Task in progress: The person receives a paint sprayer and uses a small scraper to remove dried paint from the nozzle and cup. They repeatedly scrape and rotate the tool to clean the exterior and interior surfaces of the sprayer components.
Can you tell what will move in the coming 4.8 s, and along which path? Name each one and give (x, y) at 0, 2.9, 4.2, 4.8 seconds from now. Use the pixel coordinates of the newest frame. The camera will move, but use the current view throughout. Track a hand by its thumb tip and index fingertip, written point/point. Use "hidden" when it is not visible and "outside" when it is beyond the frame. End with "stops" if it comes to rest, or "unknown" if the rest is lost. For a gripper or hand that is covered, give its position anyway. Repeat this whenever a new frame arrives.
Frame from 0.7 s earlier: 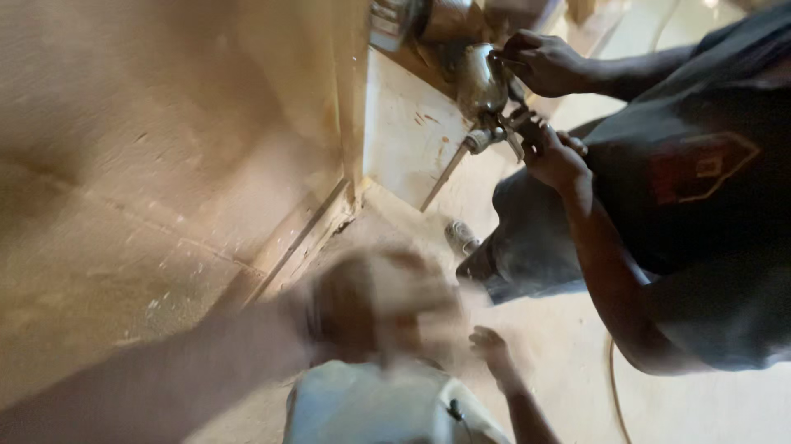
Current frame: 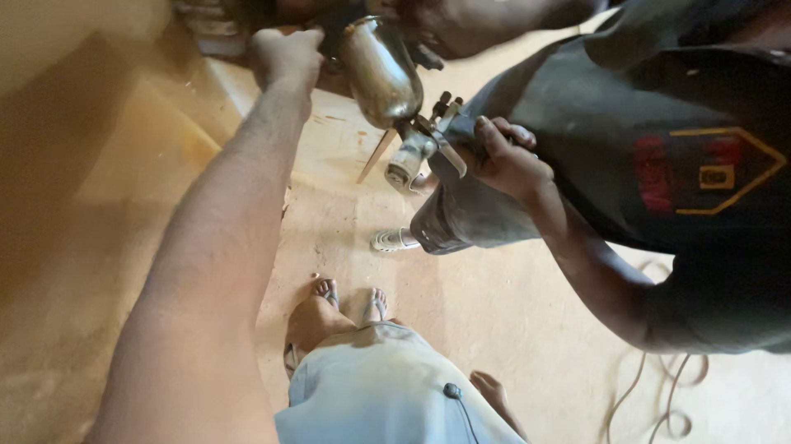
dark rectangular metal scraper: hidden (442, 327) outside outside
left hand: (319, 24)/(310, 34) outside outside outside
right hand: (459, 368)/(458, 358) (441, 336)/(438, 326) outside outside

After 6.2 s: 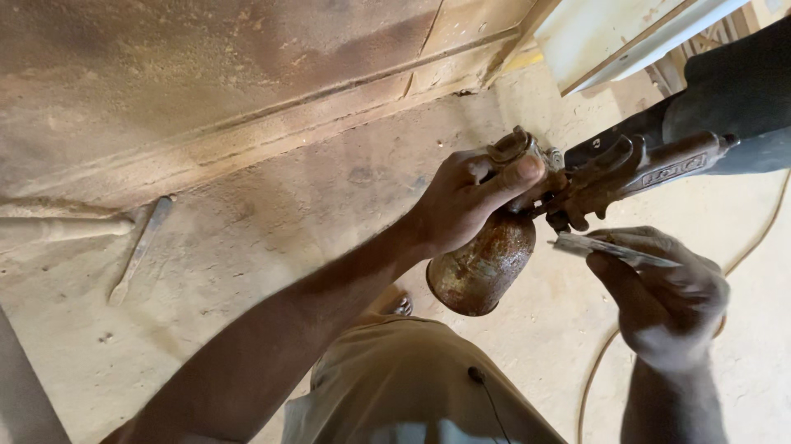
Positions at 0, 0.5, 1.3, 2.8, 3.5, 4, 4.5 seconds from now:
brown paint-crusted spray gun: (544, 200) (546, 174) (564, 185) (569, 247) (568, 240) (566, 242) (566, 230)
dark rectangular metal scraper: (614, 250) (645, 252) (629, 238) (574, 352) (561, 327) (583, 329) (611, 295)
left hand: (532, 166)/(539, 192) (535, 157)/(535, 169) (566, 198)/(570, 184) (580, 228)/(582, 234) (590, 225)/(581, 232) (607, 234)/(568, 245) (592, 219)/(554, 239)
right hand: (603, 251)/(608, 237) (640, 260)/(661, 242) (614, 249)/(619, 234) (563, 326)/(569, 279) (549, 313)/(563, 276) (559, 301)/(568, 271) (573, 269)/(584, 252)

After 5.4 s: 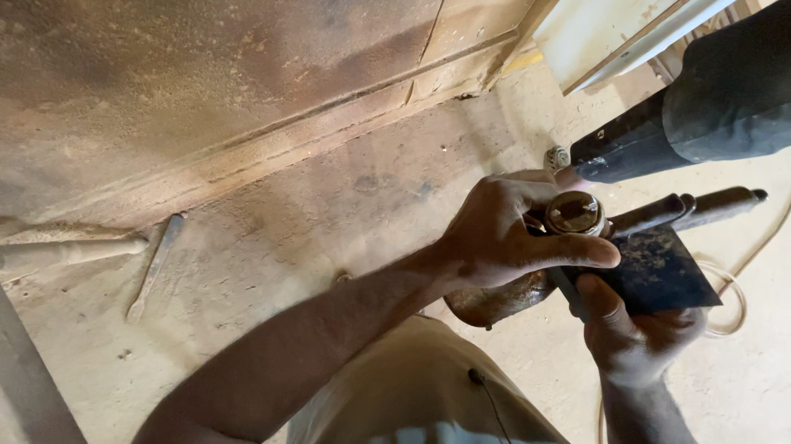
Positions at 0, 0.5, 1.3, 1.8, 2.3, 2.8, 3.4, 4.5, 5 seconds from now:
brown paint-crusted spray gun: (576, 241) (576, 247) (572, 235) (583, 228) (588, 212) (583, 202) (586, 220) (575, 217) (577, 202)
dark rectangular metal scraper: (637, 271) (625, 291) (561, 371) (634, 308) (611, 336) (621, 338) (606, 349) (629, 324) (624, 337)
left hand: (613, 267)/(548, 252) (610, 260)/(574, 261) (600, 206)/(602, 213) (604, 171)/(562, 223) (601, 160)/(571, 206) (596, 152)/(573, 202) (616, 169)/(575, 221) (576, 156)/(565, 205) (565, 144)/(562, 179)
right hand: (594, 280)/(614, 252) (586, 306)/(605, 277) (532, 344)/(534, 330) (588, 317)/(590, 305) (573, 324)/(575, 308) (581, 315)/(583, 298) (563, 319)/(571, 301) (595, 340)/(590, 325) (553, 349)/(548, 330)

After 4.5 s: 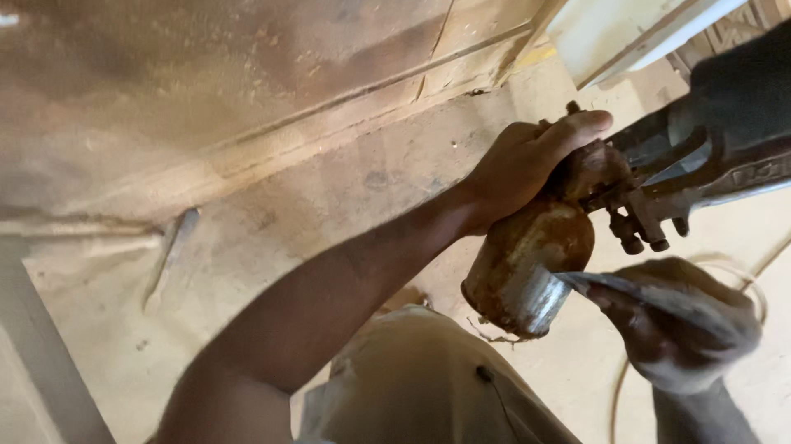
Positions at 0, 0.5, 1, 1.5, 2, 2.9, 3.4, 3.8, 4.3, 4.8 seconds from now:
brown paint-crusted spray gun: (593, 191) (595, 177) (582, 171) (536, 138) (498, 115) (529, 126) (542, 145) (552, 150) stops
dark rectangular metal scraper: (649, 301) (643, 317) (617, 303) (612, 289) (634, 294) (628, 257) (566, 247) (556, 288) (560, 288) (552, 303)
left hand: (595, 126)/(582, 181) (583, 116)/(580, 155) (575, 105)/(562, 167) (514, 86)/(519, 133) (448, 77)/(453, 130) (514, 77)/(525, 81) (544, 93)/(520, 151) (556, 109)/(531, 156) (550, 91)/(535, 150) (559, 96)/(541, 150)
right hand: (613, 319)/(608, 303) (568, 330)/(563, 310) (579, 327)/(585, 309) (559, 296)/(567, 293) (597, 285)/(616, 275) (584, 257)/(598, 247) (559, 280)/(584, 233) (541, 283)/(546, 263) (567, 299)/(563, 288) (557, 302)/(555, 292)

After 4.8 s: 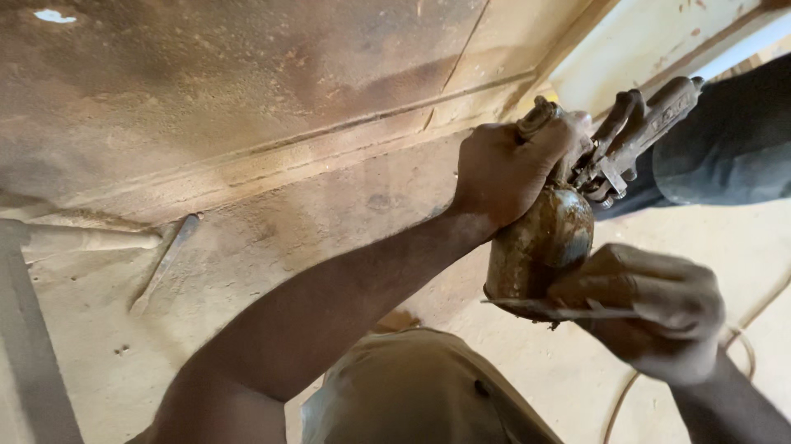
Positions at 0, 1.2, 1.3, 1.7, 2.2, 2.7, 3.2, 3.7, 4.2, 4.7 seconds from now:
brown paint-crusted spray gun: (572, 173) (571, 160) (572, 160) (578, 162) (585, 175) (572, 151) (544, 134) (542, 139) (541, 145) (538, 146)
dark rectangular metal scraper: (566, 310) (550, 294) (597, 264) (560, 287) (560, 293) (613, 251) (635, 252) (612, 260) (624, 274) (620, 290)
left hand: (578, 124)/(557, 173) (590, 117)/(567, 150) (590, 118)/(563, 152) (589, 130)/(583, 140) (599, 138)/(557, 174) (586, 118)/(562, 146) (538, 85)/(524, 135) (530, 96)/(528, 134) (528, 96)/(527, 133) (529, 99)/(523, 144)
right hand: (571, 309)/(570, 299) (556, 300)/(551, 283) (585, 267)/(577, 241) (585, 303)/(582, 292) (591, 304)/(578, 290) (603, 277)/(576, 253) (600, 268)/(615, 253) (577, 268)/(589, 264) (584, 287)/(599, 283) (584, 288)/(637, 291)

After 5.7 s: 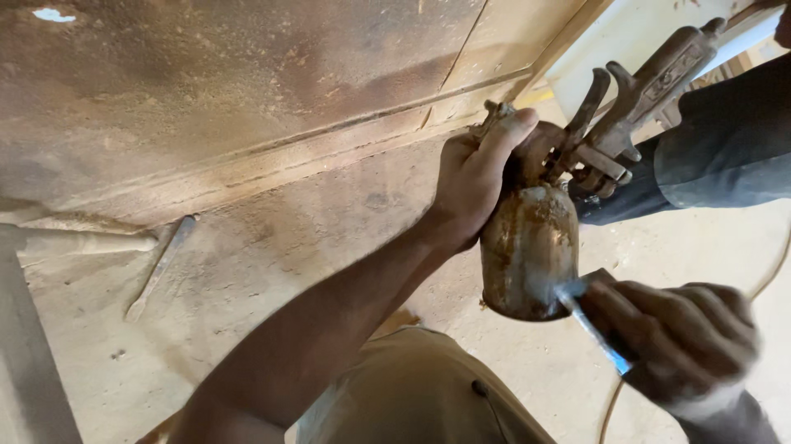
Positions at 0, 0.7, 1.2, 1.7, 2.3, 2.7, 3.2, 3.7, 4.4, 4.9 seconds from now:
brown paint-crusted spray gun: (559, 170) (568, 203) (568, 188) (583, 196) (595, 200) (598, 192) (589, 192) (588, 196) (596, 221) (586, 212)
dark rectangular metal scraper: (596, 321) (554, 267) (564, 321) (573, 291) (588, 291) (581, 310) (567, 256) (584, 276) (596, 268) (583, 251)
left hand: (527, 119)/(539, 149) (561, 157)/(555, 189) (568, 136)/(544, 184) (591, 153)/(568, 190) (610, 154)/(587, 187) (613, 144)/(576, 189) (604, 151)/(573, 182) (615, 153)/(599, 175) (620, 192)/(597, 209) (615, 200)/(587, 196)
right hand: (594, 305)/(605, 293) (560, 272)/(567, 249) (555, 294)/(564, 273) (579, 271)/(561, 246) (610, 286)/(585, 248) (605, 284)/(581, 254) (606, 267)/(571, 231) (626, 276)/(593, 245) (599, 264)/(604, 243) (588, 244)/(587, 228)

